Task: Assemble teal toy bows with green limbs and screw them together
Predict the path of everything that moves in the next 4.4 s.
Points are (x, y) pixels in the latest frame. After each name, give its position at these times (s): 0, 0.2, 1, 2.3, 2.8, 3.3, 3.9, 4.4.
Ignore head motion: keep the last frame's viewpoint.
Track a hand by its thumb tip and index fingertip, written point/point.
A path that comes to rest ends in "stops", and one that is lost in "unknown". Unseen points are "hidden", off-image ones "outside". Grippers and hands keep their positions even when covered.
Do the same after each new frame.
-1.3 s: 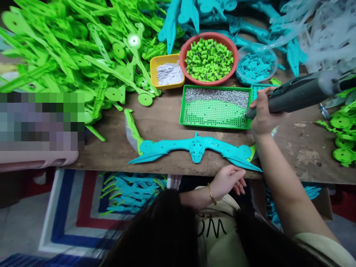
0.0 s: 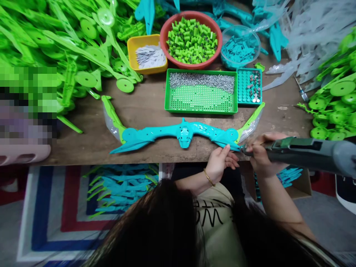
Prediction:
teal toy bow with green limbs: (185, 133) (185, 131) (174, 131) (170, 130) stops
dark grey electric screwdriver: (309, 154) (302, 139) (257, 62) (283, 95) (258, 57) (270, 59) (314, 72) hidden
left hand: (232, 142)/(232, 153) (232, 141)/(232, 153) (242, 153)/(239, 163) (235, 157)/(231, 130) (232, 162)/(230, 133) (232, 161)/(229, 133) (232, 161)/(228, 134) (234, 166)/(230, 137)
right hand: (250, 146)/(264, 137) (249, 138)/(261, 128) (235, 71)/(234, 73) (247, 111)/(259, 108) (235, 79)/(245, 73) (254, 74)/(268, 59) (282, 79)/(293, 73) unknown

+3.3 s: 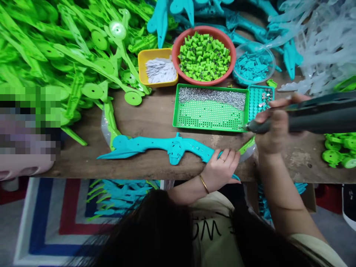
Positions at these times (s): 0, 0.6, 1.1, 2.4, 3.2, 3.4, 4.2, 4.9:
teal toy bow with green limbs: (176, 148) (176, 147) (178, 149) (194, 135) (234, 168) (243, 181) (268, 190) (220, 159)
dark grey electric screwdriver: (311, 116) (348, 116) hidden outside stops
left hand: (240, 182)/(239, 153) (241, 182)/(238, 153) (243, 188)/(240, 156) (199, 163)/(179, 143) (98, 149)/(104, 132) (108, 160)/(110, 141) (180, 188)/(173, 166) (149, 178)/(145, 155)
right hand: (279, 111)/(296, 98) (303, 109)/(316, 104) unknown

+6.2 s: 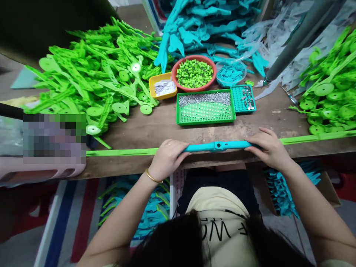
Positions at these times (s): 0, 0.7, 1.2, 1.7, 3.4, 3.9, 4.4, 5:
teal toy bow with green limbs: (220, 146) (222, 146) (235, 150) (254, 156) (218, 154) (103, 174) (113, 173) (122, 167)
left hand: (190, 152)/(190, 146) (192, 152)/(192, 145) (112, 160)/(60, 164) (169, 168)/(159, 160) (118, 187)/(67, 201) (109, 179)/(85, 175) (119, 176)/(98, 169) (134, 169)/(119, 160)
right hand: (247, 149)/(244, 142) (256, 148)/(257, 132) unknown

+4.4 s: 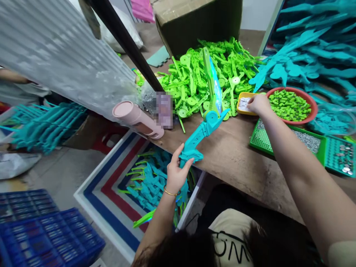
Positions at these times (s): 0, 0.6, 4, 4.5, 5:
teal toy bow with green limbs: (190, 154) (203, 156) hidden hidden hidden
left hand: (193, 160)/(183, 145) (207, 161)/(199, 147) (288, 238)/(294, 241) (278, 233)/(281, 235) outside

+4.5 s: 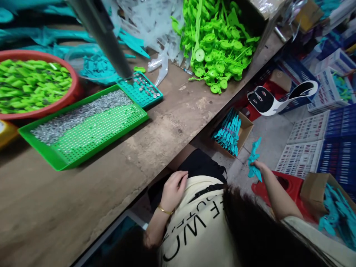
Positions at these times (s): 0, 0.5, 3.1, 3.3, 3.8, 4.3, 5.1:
teal bow half shell: (254, 159) (231, 140) (223, 148) stops
left hand: (186, 177)/(188, 174) (220, 171)/(221, 168) (237, 162)/(232, 156) (236, 163)/(231, 157) (235, 163)/(230, 157) (235, 163)/(230, 157) (239, 165)/(237, 155)
right hand: (248, 155)/(250, 154) (232, 162)/(231, 158) (232, 154)/(234, 152) (235, 157)/(237, 155) (231, 154)/(233, 153) (237, 158)/(240, 157) (261, 145)/(258, 145)

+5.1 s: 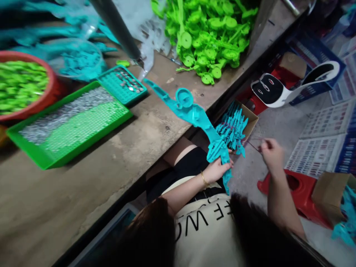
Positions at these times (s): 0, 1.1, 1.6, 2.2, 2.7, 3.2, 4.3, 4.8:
teal bow half shell: (217, 147) (50, 123) (60, 119) (74, 114) (73, 116) (72, 116) (62, 119) (51, 174)
thin wires with LEDs: (253, 146) (122, 125) (135, 122) (150, 118) (51, 134) stops
left hand: (233, 164)/(232, 153) (100, 132)/(93, 123) unknown
right hand: (261, 142)/(259, 141) (131, 103)/(134, 101) unknown

